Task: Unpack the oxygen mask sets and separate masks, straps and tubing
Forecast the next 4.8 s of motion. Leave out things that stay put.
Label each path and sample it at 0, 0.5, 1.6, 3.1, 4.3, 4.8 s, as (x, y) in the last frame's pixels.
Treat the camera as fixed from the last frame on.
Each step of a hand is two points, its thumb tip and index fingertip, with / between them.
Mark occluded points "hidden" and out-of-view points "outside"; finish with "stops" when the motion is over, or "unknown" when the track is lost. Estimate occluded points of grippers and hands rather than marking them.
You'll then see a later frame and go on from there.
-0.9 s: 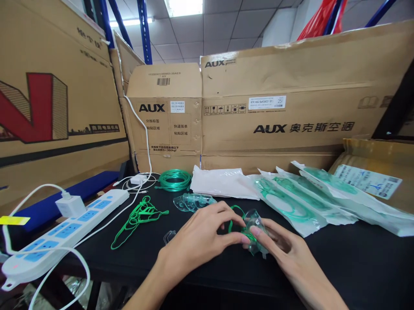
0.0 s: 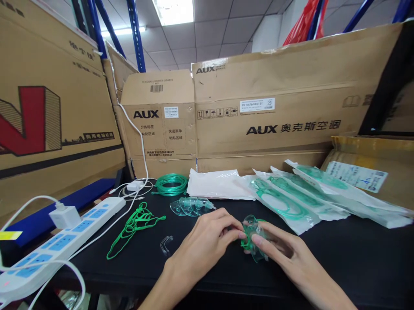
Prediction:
clear green oxygen mask: (255, 237) (258, 231) (257, 231) (257, 231) (235, 235) (224, 233)
green elastic strap: (246, 239) (242, 231) (243, 235) (144, 213) stops
silver metal nose clip: hidden hidden hidden (247, 226) (228, 231) (222, 226)
left hand: (245, 233)/(248, 235) (238, 224)/(239, 227) (244, 230)/(242, 233) (147, 209)/(145, 195) (225, 228)/(228, 238) (220, 226)/(225, 227)
right hand: (251, 235)/(242, 221) (254, 230)/(248, 220) (257, 234)/(248, 216) (247, 234)/(243, 216) (234, 239)/(229, 221) (228, 230)/(222, 216)

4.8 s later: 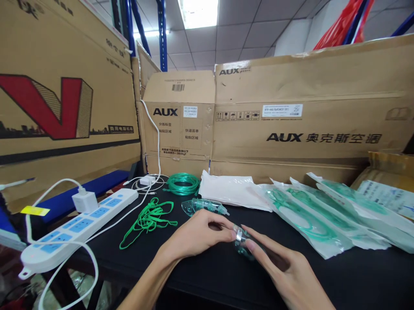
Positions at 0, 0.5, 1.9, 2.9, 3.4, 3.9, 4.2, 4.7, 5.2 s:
clear green oxygen mask: (245, 244) (248, 251) (250, 251) (254, 254) (251, 243) (253, 244) (252, 246) stops
silver metal nose clip: (239, 235) (245, 242) (250, 242) (249, 246) (241, 236) (243, 236) (229, 216) (180, 241) (176, 242)
left hand: (238, 236)/(242, 238) (244, 244)/(244, 241) (254, 244)/(253, 248) (257, 265)/(257, 240) (247, 249)/(247, 231) (248, 247)/(252, 228) (234, 224)/(236, 215) (188, 251)/(192, 236) (185, 253)/(190, 237)
right hand: (248, 241)/(239, 225) (248, 244)/(240, 230) (251, 244)/(243, 230) (256, 235)/(255, 238) (248, 249)/(247, 230) (248, 246)/(247, 229) (246, 247)/(244, 231) stops

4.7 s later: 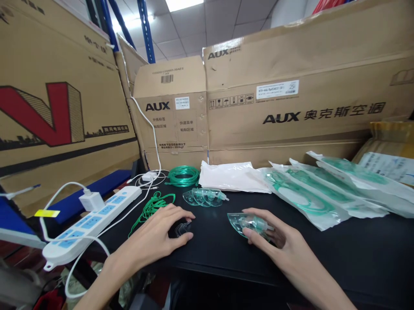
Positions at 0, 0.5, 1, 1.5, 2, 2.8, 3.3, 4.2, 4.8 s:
clear green oxygen mask: (248, 225) (247, 226) (247, 223) (238, 191) (221, 198) (219, 199) (218, 201) (227, 204) hidden
white and clear plastic pouch: (356, 176) (356, 176) (356, 176) (356, 176) (356, 176) (356, 176) (356, 176) (376, 180) (324, 136)
left hand: (191, 235)/(194, 222) (188, 238)/(192, 223) (198, 219)/(202, 210) (211, 198)/(213, 189) (210, 198)/(212, 189) (210, 198)/(212, 190) (210, 199)/(212, 190) (239, 212)/(240, 205) (257, 194)/(254, 182)
right hand: (245, 226)/(243, 213) (244, 228)/(242, 214) (244, 226)/(242, 213) (234, 194)/(235, 185) (225, 196)/(223, 188) (223, 197)/(221, 188) (220, 201)/(217, 192) (324, 162)/(330, 156) (323, 112)/(321, 119)

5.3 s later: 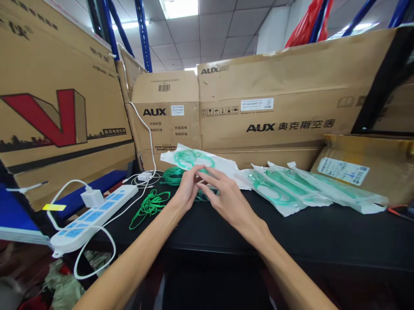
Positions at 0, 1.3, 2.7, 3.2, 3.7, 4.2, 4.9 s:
white and clear plastic pouch: (199, 163) (206, 168) (211, 167) (213, 170) (232, 176) (205, 164) (218, 174)
coiled green tubing: (193, 159) (204, 163) (208, 163) (207, 165) (228, 173) (258, 168) (324, 157)
clear green oxygen mask: (187, 158) (197, 156) (205, 155) (202, 156) (220, 167) (241, 163) (282, 156)
left hand: (207, 163)/(206, 168) (211, 177)/(207, 164) (215, 185)/(211, 173) (214, 183)/(210, 176) (199, 160)/(201, 167) (183, 159)/(181, 158) (218, 178)/(216, 171)
right hand: (207, 182)/(199, 175) (242, 179)/(240, 168) (242, 185)/(246, 188) (245, 187)/(244, 181) (245, 177)/(245, 174) unknown

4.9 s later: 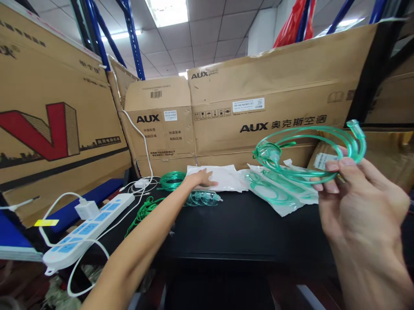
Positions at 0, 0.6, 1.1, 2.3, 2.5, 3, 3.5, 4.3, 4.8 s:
coiled green tubing: (309, 155) (262, 180) (241, 224) (234, 226) (234, 227) (234, 229) stops
clear green oxygen mask: (268, 156) (237, 186) (231, 236) (231, 231) (230, 231) (227, 235) (218, 229) hidden hidden
left hand: (213, 180)/(211, 174) (222, 159)/(221, 163) (224, 215)/(214, 200) (238, 215)/(228, 228) (235, 219)/(224, 233) (231, 222)/(224, 233) (228, 229)/(229, 226) (216, 208)/(215, 209) (234, 205)/(238, 206)
right hand: (328, 158)/(339, 169) (289, 176)/(294, 181) (256, 209)/(259, 206) (236, 228)/(234, 230) (234, 228)/(237, 231) (236, 226)/(240, 235) (237, 225)/(240, 240) (234, 222)/(233, 223) (253, 213)/(252, 212)

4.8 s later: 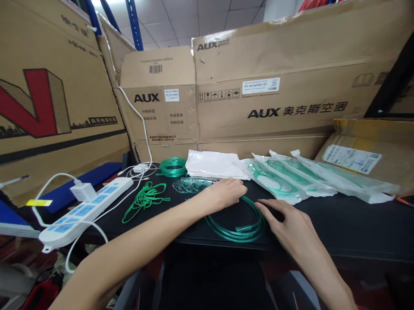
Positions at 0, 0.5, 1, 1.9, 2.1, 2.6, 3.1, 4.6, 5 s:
coiled green tubing: (235, 219) (259, 210) (210, 154) (172, 165) stops
clear green oxygen mask: hidden (196, 214) (196, 214) (196, 214) (194, 217) (224, 199) (229, 197) (241, 200) (252, 195)
green elastic strap: hidden (191, 216) (191, 216) (191, 216) (186, 222) (224, 204) (225, 198) (238, 207) (233, 199)
left hand: (237, 195)/(241, 196) (249, 181)/(246, 178) (195, 146)/(196, 149) (164, 158)/(160, 158) (184, 167)/(184, 166) (223, 189)/(219, 189) (222, 201)/(222, 192) (232, 200)/(230, 206) (217, 198)/(215, 206)
right hand: (258, 204)/(256, 203) (271, 193)/(277, 181) (230, 144)/(225, 146) (191, 193)/(189, 188) (192, 218)/(192, 198) (222, 198)/(226, 188) (226, 193)/(229, 184) (236, 202)/(237, 187) (246, 196)/(252, 182)

